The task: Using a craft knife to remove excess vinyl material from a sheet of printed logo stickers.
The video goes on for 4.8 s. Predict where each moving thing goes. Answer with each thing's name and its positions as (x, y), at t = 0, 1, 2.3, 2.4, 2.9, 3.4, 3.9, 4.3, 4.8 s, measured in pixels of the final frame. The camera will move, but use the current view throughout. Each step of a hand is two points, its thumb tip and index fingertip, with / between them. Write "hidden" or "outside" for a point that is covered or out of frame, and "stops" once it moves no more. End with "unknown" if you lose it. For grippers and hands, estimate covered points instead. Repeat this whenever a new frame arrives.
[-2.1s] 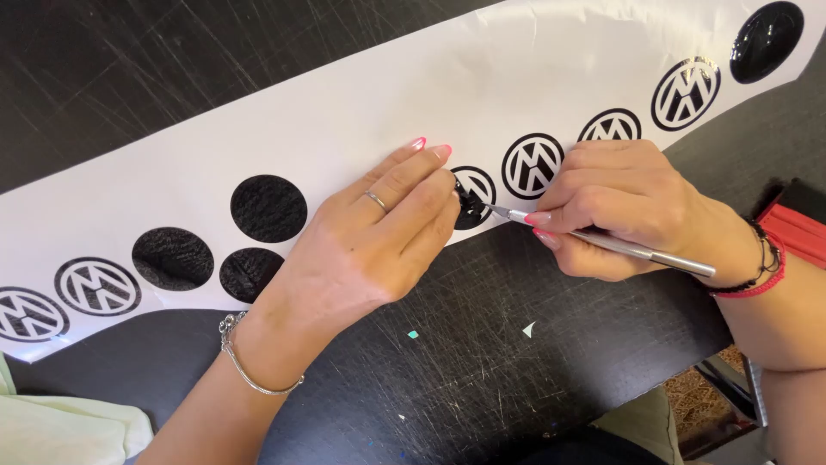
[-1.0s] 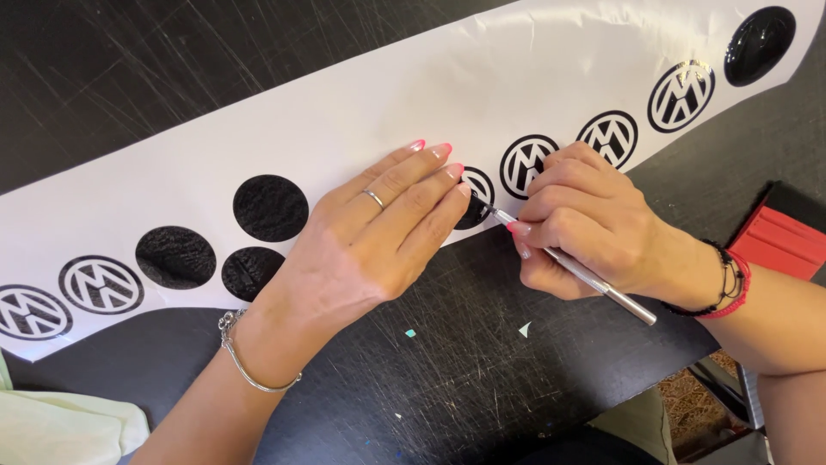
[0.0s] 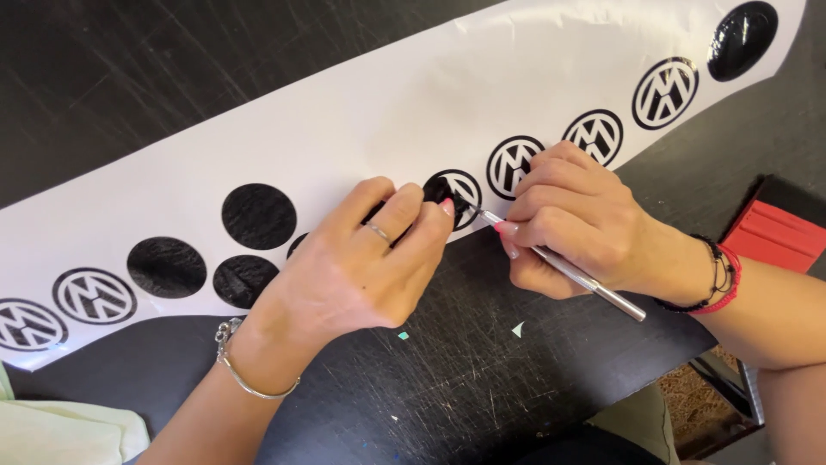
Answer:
silver craft knife: (559, 264) (570, 264) (548, 241) (548, 242) (553, 243) (549, 241) (551, 239) stops
left hand: (451, 211)/(443, 215) (435, 207)/(425, 219) (438, 214)/(441, 210) (440, 211)/(436, 211) (438, 210)/(438, 210) (441, 208)/(435, 212) (439, 209)/(436, 210) (446, 226)/(439, 211) (446, 226)/(437, 218)
right hand: (507, 229)/(528, 238) (520, 226)/(542, 244) (497, 214)/(507, 219) (497, 215)/(504, 218) (501, 219)/(509, 220) (500, 215)/(507, 220) (500, 212)/(507, 217) (499, 212)/(509, 219) (506, 217)/(509, 214)

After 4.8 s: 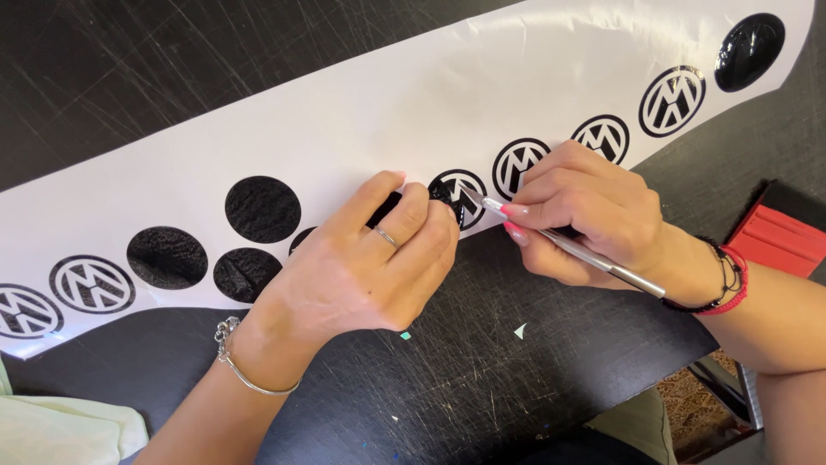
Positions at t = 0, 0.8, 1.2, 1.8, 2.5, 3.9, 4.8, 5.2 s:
silver craft knife: (563, 242) (566, 245) (574, 261) (582, 261) (576, 259) (556, 249) (554, 255) (559, 249)
black excess vinyl scrap: (443, 194) (439, 197) (442, 200) (445, 202) (434, 201) (432, 206) (429, 207) (426, 197)
left hand: (454, 227)/(444, 219) (458, 234)/(431, 237) (459, 234)/(429, 241) (447, 247)/(443, 221) (419, 199)/(404, 227) (405, 210)/(400, 232) (393, 193)/(401, 215) (444, 205)/(409, 219)
right hand: (512, 219)/(516, 216) (509, 217)/(513, 218) (516, 244)/(529, 247) (523, 237)/(539, 245) (517, 237)/(536, 247) (503, 226)/(514, 234) (496, 245)/(508, 248) (497, 237)/(505, 235)

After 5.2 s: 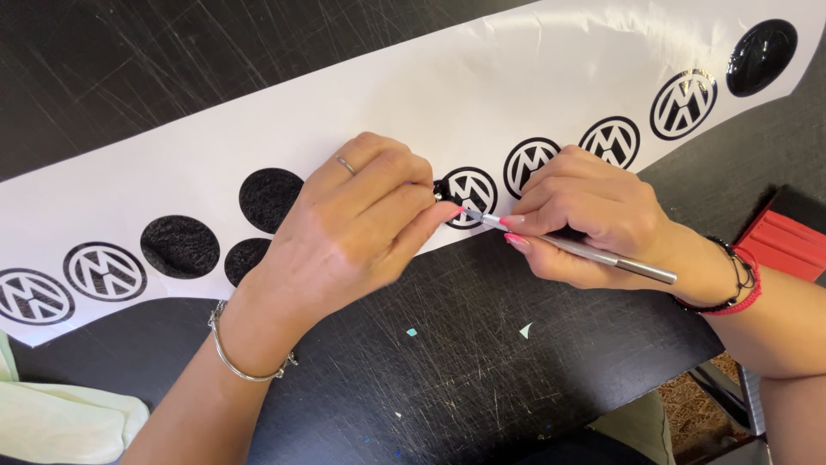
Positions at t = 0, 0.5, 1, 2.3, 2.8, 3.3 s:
silver craft knife: (570, 247) (560, 237) (559, 236) (722, 194) outside outside
black excess vinyl scrap: (441, 191) (449, 202) (449, 202) hidden outside hidden
left hand: (459, 199)/(423, 213) (439, 206)/(418, 228) (444, 215)/(419, 238) (497, 234)/(542, 237) (373, 179)/(415, 138) (380, 223)/(398, 190)
right hand: (509, 233)/(517, 232) (519, 225)/(507, 216) (518, 224)/(507, 215) (664, 135)/(661, 141) outside outside

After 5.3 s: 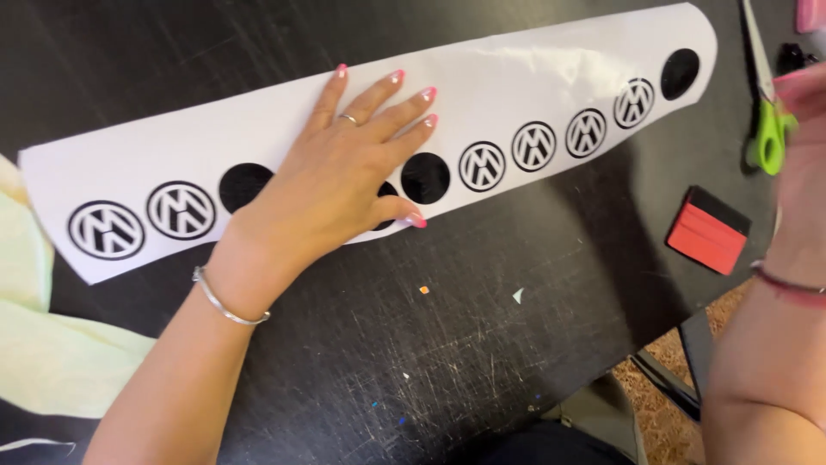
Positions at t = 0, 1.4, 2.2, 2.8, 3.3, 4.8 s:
silver craft knife: hidden (546, 171) (465, 65) (466, 78) (470, 100) (467, 85)
left hand: (419, 220)/(431, 121) (424, 208)/(430, 115) (429, 211)/(403, 130) (428, 208)/(397, 139) (380, 145)/(393, 151) (432, 207)/(392, 128)
right hand: (782, 76)/(775, 58) (494, 171)/(517, 175) (436, 91)/(445, 106) (438, 91)/(450, 110) (454, 85)/(472, 105) (439, 95)/(451, 114)

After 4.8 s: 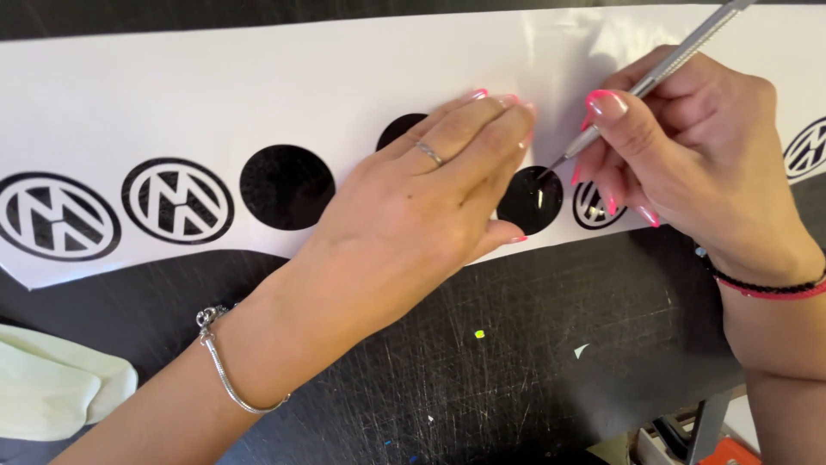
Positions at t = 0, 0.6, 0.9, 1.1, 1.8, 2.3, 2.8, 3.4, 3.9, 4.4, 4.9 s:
silver craft knife: (645, 85) (642, 85) (638, 87) (631, 92) (645, 90) (639, 309) (617, 302) (606, 304) (622, 301) (638, 284) (633, 292)
left hand: (522, 238)/(514, 127) (521, 235)/(522, 147) (523, 233)/(519, 147) (525, 230)/(518, 149) (546, 225)/(519, 177) (515, 205)/(518, 172) (502, 212)/(519, 197) (499, 217)/(520, 196) (514, 222)/(531, 182) (483, 210)/(487, 191) (522, 243)/(512, 208)
right hand: (596, 91)/(594, 118) (595, 96)/(595, 113) (592, 96)/(590, 110) (587, 97)/(589, 116) (617, 79)/(613, 100) (579, 268)/(593, 268) (556, 258)/(579, 267) (554, 250)/(566, 264) (564, 257)/(587, 267) (590, 245)/(619, 250) (588, 246)/(624, 257)

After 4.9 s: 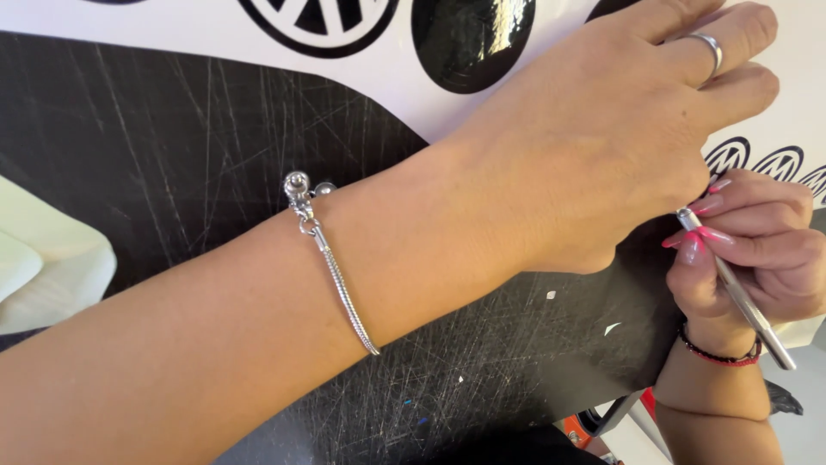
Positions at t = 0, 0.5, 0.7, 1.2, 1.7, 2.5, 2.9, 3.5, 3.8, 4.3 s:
silver craft knife: (731, 284) (745, 288) (737, 285) (739, 274) (740, 282) (729, 268) (715, 260) (731, 267) (743, 265) (755, 254)
left hand: (653, 208)/(650, 166) (649, 190)/(654, 144) (655, 174)/(676, 119) (665, 151)/(690, 108) (693, 165)/(680, 148) (666, 168)/(712, 169) (693, 203)/(727, 165) (729, 167)/(780, 134) (708, 189)/(770, 136) (742, 164)/(772, 118)
right hand: (692, 229)/(722, 247) (708, 237)/(735, 254) (698, 232)/(720, 252) (701, 219)/(724, 241) (694, 227)/(713, 244) (691, 198)/(695, 218) (674, 193)/(679, 207) (692, 220)/(702, 222) (699, 211)/(719, 215) (708, 200)/(729, 208)

